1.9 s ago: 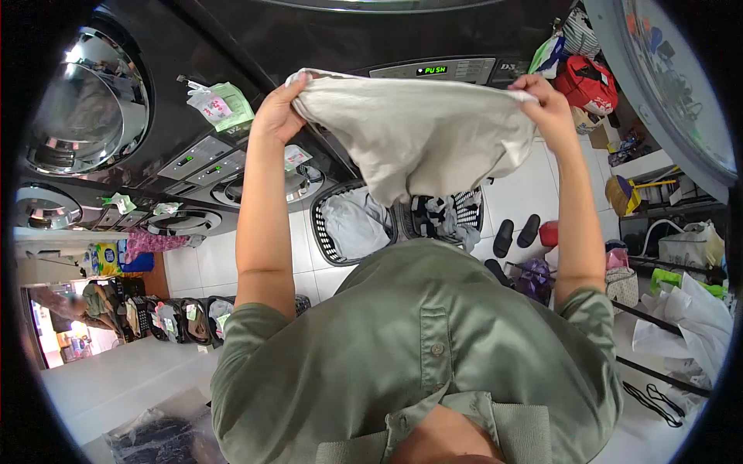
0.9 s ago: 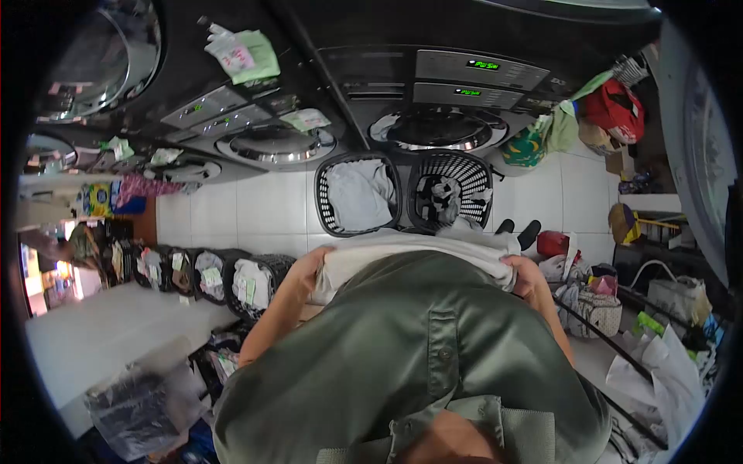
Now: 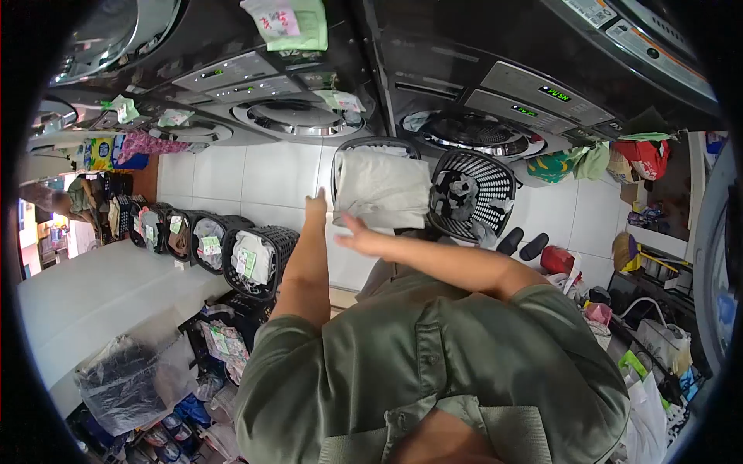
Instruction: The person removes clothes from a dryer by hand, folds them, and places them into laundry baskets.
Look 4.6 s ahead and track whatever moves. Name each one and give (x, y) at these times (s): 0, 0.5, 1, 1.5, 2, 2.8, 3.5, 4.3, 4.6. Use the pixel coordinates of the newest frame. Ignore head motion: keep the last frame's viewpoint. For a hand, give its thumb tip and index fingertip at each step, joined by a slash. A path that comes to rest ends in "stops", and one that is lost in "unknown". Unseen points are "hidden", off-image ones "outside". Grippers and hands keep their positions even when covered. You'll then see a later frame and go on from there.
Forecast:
beige ribbed pants: hidden hidden hidden hidden (696, 339) (540, 182) (484, 262) (498, 256) (499, 246)

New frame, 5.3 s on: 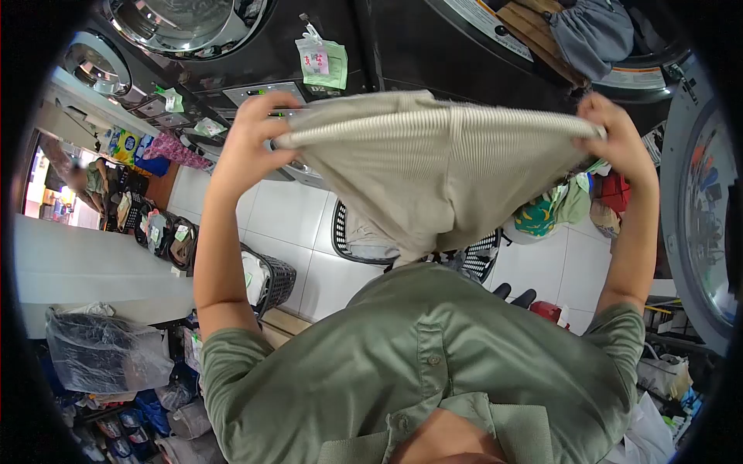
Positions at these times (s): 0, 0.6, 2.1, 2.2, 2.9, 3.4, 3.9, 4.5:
beige ribbed pants: (432, 168) (422, 95) (425, 273) (417, 279) (373, 232) (376, 220) stops
left hand: (298, 154)/(295, 133) (373, 114)/(336, 80) (348, 275)/(369, 278) (352, 258)/(363, 261) (333, 229)/(331, 233) (346, 286)/(333, 279) (337, 302)/(335, 312) (343, 294)/(337, 301)
right hand: (588, 151)/(593, 139) (444, 16)/outside (444, 232)/(432, 243) (442, 217)/(427, 228) (395, 230)/(392, 232) (462, 271)/(463, 264) (453, 218)/(454, 221) (462, 254)/(464, 255)

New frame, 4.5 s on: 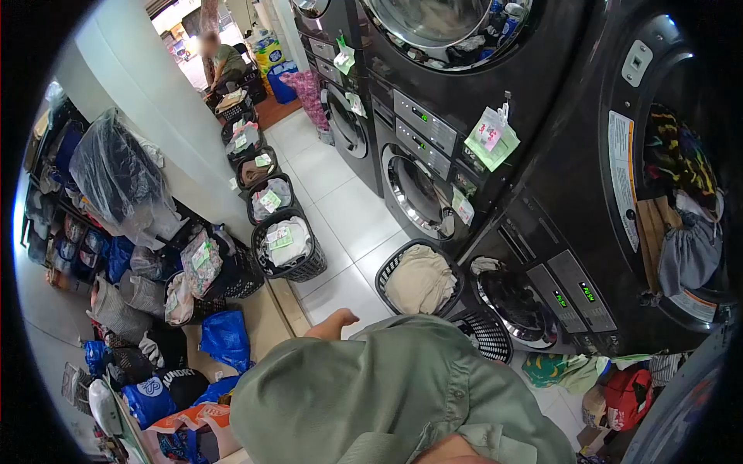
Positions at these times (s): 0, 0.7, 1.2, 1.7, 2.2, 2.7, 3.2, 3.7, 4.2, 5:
gray drawstring pants: (690, 253) (690, 253) (699, 292) (637, 416) (570, 415) (508, 424) (565, 399) (600, 351) (611, 360) (543, 380)
brown garment: (654, 232) (654, 232) (657, 253) (631, 258) (580, 278) (458, 343) stops
left hand: (361, 320)/(351, 321) (435, 286)/(434, 283) (644, 295)/(671, 263) (672, 187)/(674, 178) (675, 239)/(687, 233) (503, 368)/(507, 370) (538, 339)/(539, 332) (603, 325)/(625, 299) (559, 282)/(560, 271) (480, 313)/(484, 307)
right hand: (474, 359)/(474, 361) (646, 284)/(657, 276) (704, 345)/(710, 334) unknown

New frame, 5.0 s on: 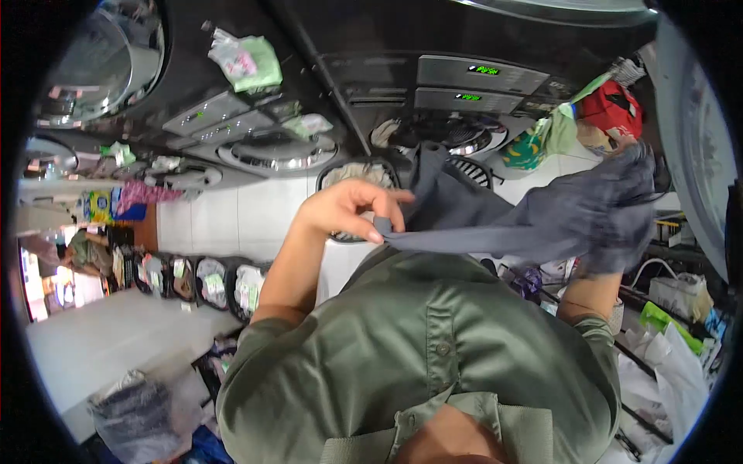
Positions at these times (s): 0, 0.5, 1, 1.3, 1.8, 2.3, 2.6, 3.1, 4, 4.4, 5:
gray drawstring pants: (522, 220) (418, 238) (350, 192) (362, 194) stops
white track pants with black stripes: outside outside outside outside hidden (573, 111) (558, 79) (574, 26) hidden (626, 206) (500, 227)
blue and white striped garment: hidden hidden hidden hidden hidden hidden hidden hidden hidden (542, 52) (440, 201)
black pants: hidden hidden hidden outside outside outside outside outside hidden outside (516, 44)
left hand: (386, 221)/(384, 210) (367, 235)/(377, 235) (321, 240)/(324, 241) (295, 175)/(295, 178) (381, 133)/(382, 128) outside/(578, 20) outside/(562, 2) (591, 124)/(586, 99) unknown
right hand: (622, 172)/(603, 154) (412, 203)/(400, 208) (386, 220)/(388, 222) (359, 125)/(361, 125) unknown

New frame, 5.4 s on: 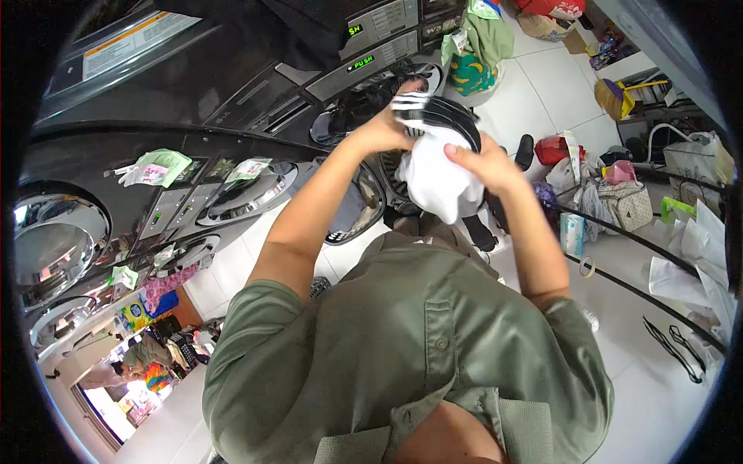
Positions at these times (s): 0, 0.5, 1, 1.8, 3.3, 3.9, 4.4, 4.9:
white track pants with black stripes: (439, 162) (409, 102) (390, 85) (422, 15) (320, 213) (306, 198) stops
black pants: (296, 29) (296, 29) (296, 29) (296, 29) (296, 29) (212, 10) (554, 50) outside
left hand: (424, 139)/(422, 92) (444, 56)/(431, 16) (262, 120)/(272, 85) (292, 93)/(341, 68) (309, 273)/(313, 274) (260, 166)/(265, 154) unknown
right hand: (447, 145)/(443, 141) (444, 63)/outside (532, 42)/(525, 0) unknown

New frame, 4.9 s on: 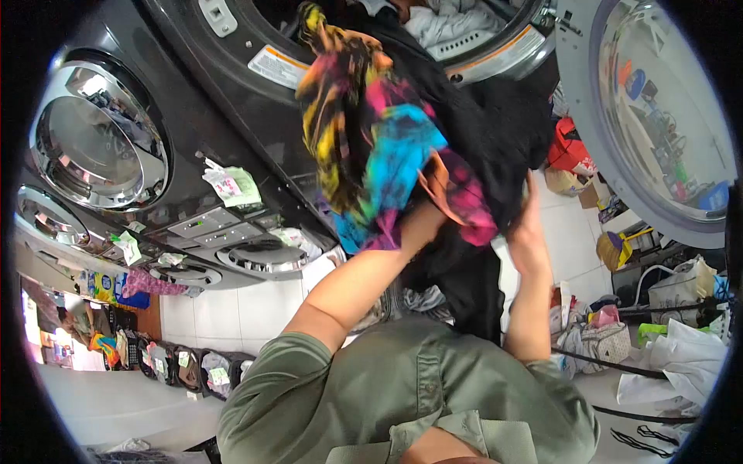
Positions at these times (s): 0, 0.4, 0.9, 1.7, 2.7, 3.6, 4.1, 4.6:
black pants: (482, 162) (464, 231) (454, 246) (462, 192) (419, 221) (437, 181) (441, 169) (396, 208)
multicolored tie-dye garment: (377, 145) (397, 251) (414, 296) (414, 296) (414, 296) (414, 296) (414, 296) hidden
left hand: (420, 162)/(442, 164) (438, 251)/(448, 259) (439, 257)/(439, 240) (430, 116)/(429, 93) (353, 200)/(346, 169) (383, 234)/(359, 213) (366, 230)/(363, 233) (295, 241)/(292, 245)
right hand: (528, 224)/(521, 181) (479, 217)/(470, 214) (458, 231)/(456, 230) (517, 143)/(509, 121) (490, 156)/(477, 117) (466, 14)/outside outside (480, 5)/outside

